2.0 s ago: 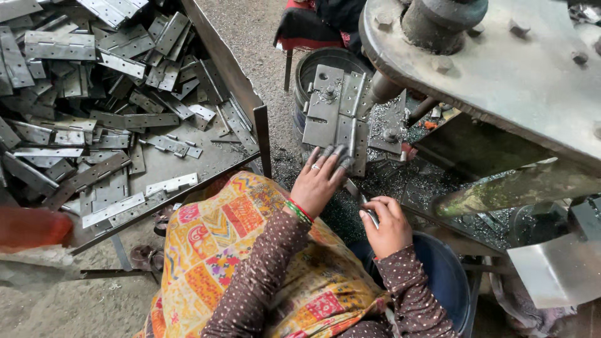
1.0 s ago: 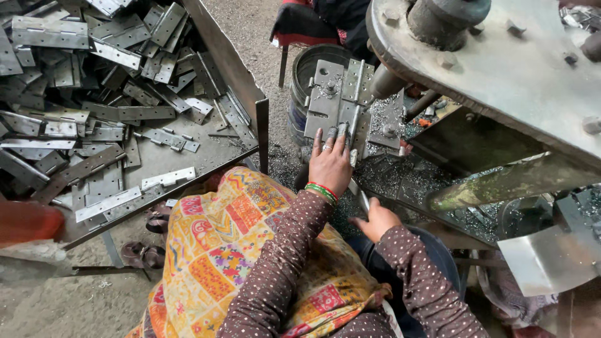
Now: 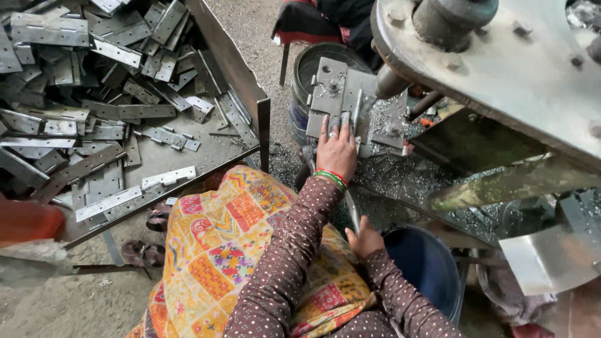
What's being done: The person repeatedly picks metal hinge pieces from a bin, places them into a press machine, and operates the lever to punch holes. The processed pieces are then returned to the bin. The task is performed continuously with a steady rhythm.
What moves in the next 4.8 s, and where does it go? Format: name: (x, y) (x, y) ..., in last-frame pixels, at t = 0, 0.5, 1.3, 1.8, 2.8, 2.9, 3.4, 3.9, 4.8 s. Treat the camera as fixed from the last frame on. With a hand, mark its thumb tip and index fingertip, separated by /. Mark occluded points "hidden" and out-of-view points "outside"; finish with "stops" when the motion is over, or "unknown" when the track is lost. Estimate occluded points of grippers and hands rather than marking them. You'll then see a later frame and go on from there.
metal press lever: (352, 208) (351, 212) (352, 211) (376, 205) (376, 205) (376, 205) (376, 205) (352, 211) (363, 204)
steel hinge: (357, 113) (360, 105) (362, 96) (367, 158) (344, 126) (353, 125) (361, 128) (361, 128) (360, 107)
left hand: (348, 145)/(345, 134) (352, 137)/(350, 130) (350, 125)/(350, 117) (352, 180)/(354, 163) (349, 143)/(351, 126) (356, 139)/(365, 125) (355, 149)/(353, 128) (350, 155)/(350, 139) (353, 135)/(350, 119)
right hand: (344, 235)/(360, 224) (346, 233)/(363, 220) (345, 233)/(365, 219) (385, 199)/(406, 187) (380, 200)/(403, 187) (380, 201)/(401, 188) (374, 203)/(390, 191) (344, 235)/(361, 220) (353, 224)/(373, 214)

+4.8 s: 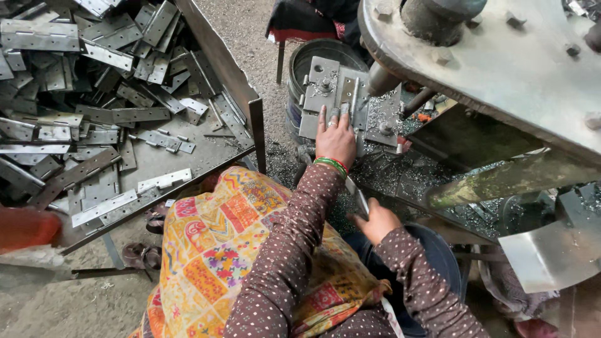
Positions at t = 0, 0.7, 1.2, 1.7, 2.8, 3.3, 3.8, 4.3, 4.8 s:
metal press lever: (361, 200) (351, 203) (364, 184) (364, 184) (365, 208) (358, 207) (361, 198) (355, 205) (349, 209)
steel hinge: (354, 102) (358, 83) (351, 88) (351, 88) (351, 88) (357, 84) (359, 74) hidden hidden
steel hinge: (104, 207) (104, 207) (104, 207) (106, 205) (343, 144) (353, 132) (351, 119) (349, 114) (349, 103)
left hand: (349, 131)/(345, 115) (354, 115)/(348, 111) (299, 157)/(296, 134) (119, 199)/(126, 191) (346, 161)/(336, 137) (348, 150)/(344, 129) (344, 141)/(342, 126) (344, 144)/(343, 132) (346, 136)/(345, 126)
right hand: (351, 220)/(372, 210) (348, 224)/(366, 213) (376, 201)/(383, 186) (381, 193)/(387, 185) (360, 208)/(366, 198) (352, 221)/(367, 202) (352, 223)/(372, 213) (349, 226)/(369, 214) (342, 232)/(364, 215)

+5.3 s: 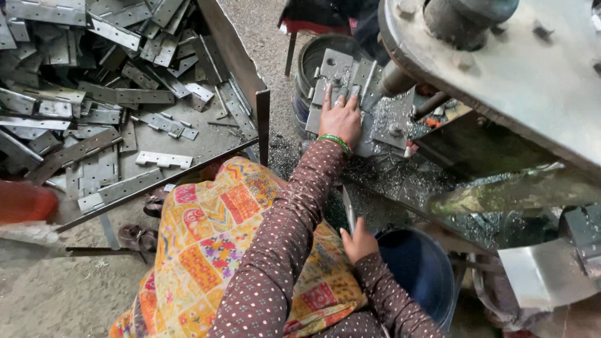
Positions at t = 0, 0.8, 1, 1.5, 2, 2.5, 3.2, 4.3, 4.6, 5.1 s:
metal press lever: (348, 208) (366, 206) (366, 206) (366, 206) (348, 210) (356, 204) (349, 210) (362, 188) stops
steel hinge: (366, 85) (354, 147) (343, 129) (353, 134) (360, 128) (359, 113) (361, 100) (365, 86) stops
left hand: (353, 116)/(353, 111) (360, 156)/(363, 150) (378, 134)/(377, 131) (355, 156)/(339, 134) (350, 146)/(350, 125) (352, 134)/(350, 117) (354, 133)/(351, 123) (288, 145)/(285, 131) (152, 184)/(146, 167) (128, 186)/(135, 177)
right hand: (340, 230)/(357, 219) (388, 200)/(403, 187) (385, 201)/(398, 190) (380, 199)/(389, 189) (343, 230)/(359, 215) (350, 221)/(366, 211) (344, 227)/(361, 219) (375, 201)/(386, 190) (372, 203)/(381, 196) (379, 202)/(387, 195)

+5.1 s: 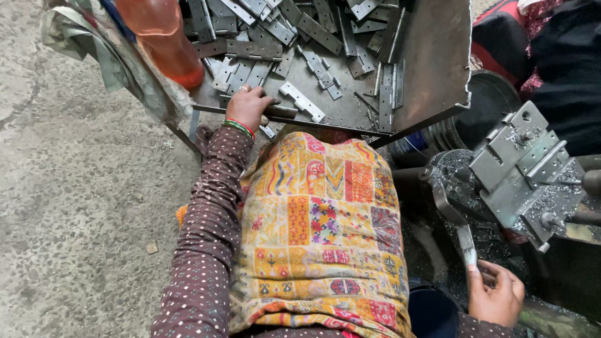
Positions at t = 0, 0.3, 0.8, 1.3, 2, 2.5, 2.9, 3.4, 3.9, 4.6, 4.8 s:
metal press lever: (467, 246) (467, 246) (468, 250) (465, 248) (463, 260) (430, 253) (426, 247) (442, 248) (436, 247) (449, 245) (420, 247)
steel hinge: (543, 161) (543, 161) (543, 161) (543, 161) (543, 161) (553, 153) (554, 153) (554, 146) hidden hidden hidden
steel hinge: (263, 108) (267, 110) (401, 111) (531, 189) (531, 207) (535, 195) (537, 198) (537, 186) (542, 183) (558, 170) (558, 162)
left hand: (260, 104)/(269, 101) (260, 105)/(274, 101) (361, 108)/(388, 96) (480, 190)/(492, 177) (483, 219)/(492, 199) (492, 202)/(497, 187) (493, 199)/(499, 184) (489, 196)/(494, 182) (493, 196)/(494, 184) (501, 186)/(501, 178) (505, 173)/(505, 165)
right hand: (473, 267)/(484, 266) (474, 267)/(483, 264) (470, 269)/(479, 265) (461, 263)/(473, 259) (457, 263)/(474, 257) (416, 262)/(437, 261) (412, 258)/(430, 260) (419, 261)/(439, 265) (417, 259)/(440, 262) (423, 259)/(444, 264) (404, 261)/(423, 261)

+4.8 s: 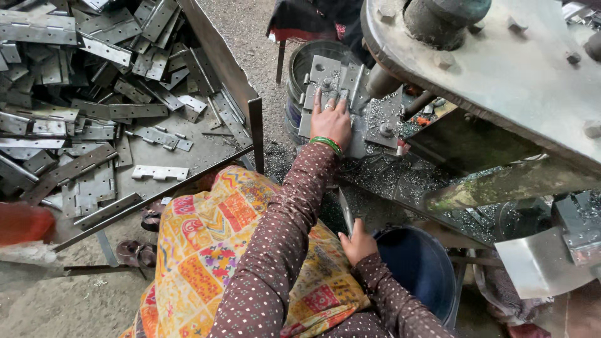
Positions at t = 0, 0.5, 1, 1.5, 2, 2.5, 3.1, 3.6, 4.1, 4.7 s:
metal press lever: (346, 210) (363, 205) (363, 205) (363, 205) (347, 211) (358, 201) (359, 197) (357, 201) (353, 204) (389, 173)
steel hinge: (355, 89) (349, 118) (367, 140) (340, 120) (350, 126) (349, 114) (352, 103) (354, 98) (349, 84) (364, 91)
left hand: (344, 116)/(344, 108) (345, 155)/(343, 142) (364, 155)/(364, 149) (328, 134)/(322, 113) (342, 151)/(339, 134) (344, 138)/(340, 123) (347, 132)/(344, 119) (344, 131)/(343, 121) (344, 136)/(342, 136) (129, 219)/(126, 193)
right hand: (341, 232)/(357, 219) (372, 198)/(388, 184) (375, 197)/(403, 182) (371, 201)/(393, 184) (342, 233)/(358, 209) (348, 219)/(365, 209) (347, 220)/(368, 211) (347, 221)/(367, 212) (343, 228)/(358, 217) (384, 200)/(390, 195)

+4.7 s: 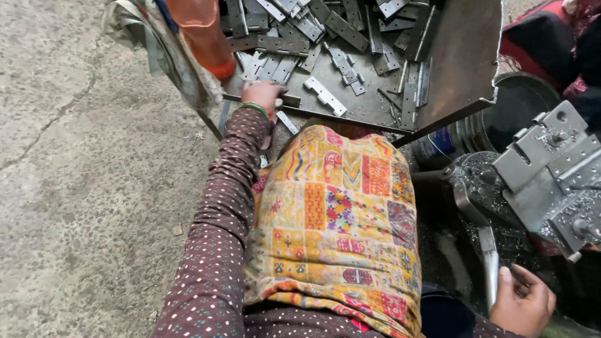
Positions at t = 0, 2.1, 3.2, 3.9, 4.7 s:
metal press lever: (488, 249) (488, 249) (456, 252) (456, 249) (451, 256)
steel hinge: (272, 97) hidden (572, 184) (570, 189) (566, 218)
left hand: (271, 113)/(283, 92) (528, 192)/(535, 190) (512, 197)/(523, 190) (500, 187)/(527, 165) (515, 234)/(520, 204)
right hand: (502, 274)/(512, 275) (485, 257)/(495, 252) (473, 271)/(496, 265) (472, 270)/(495, 265) (466, 271)/(490, 264)

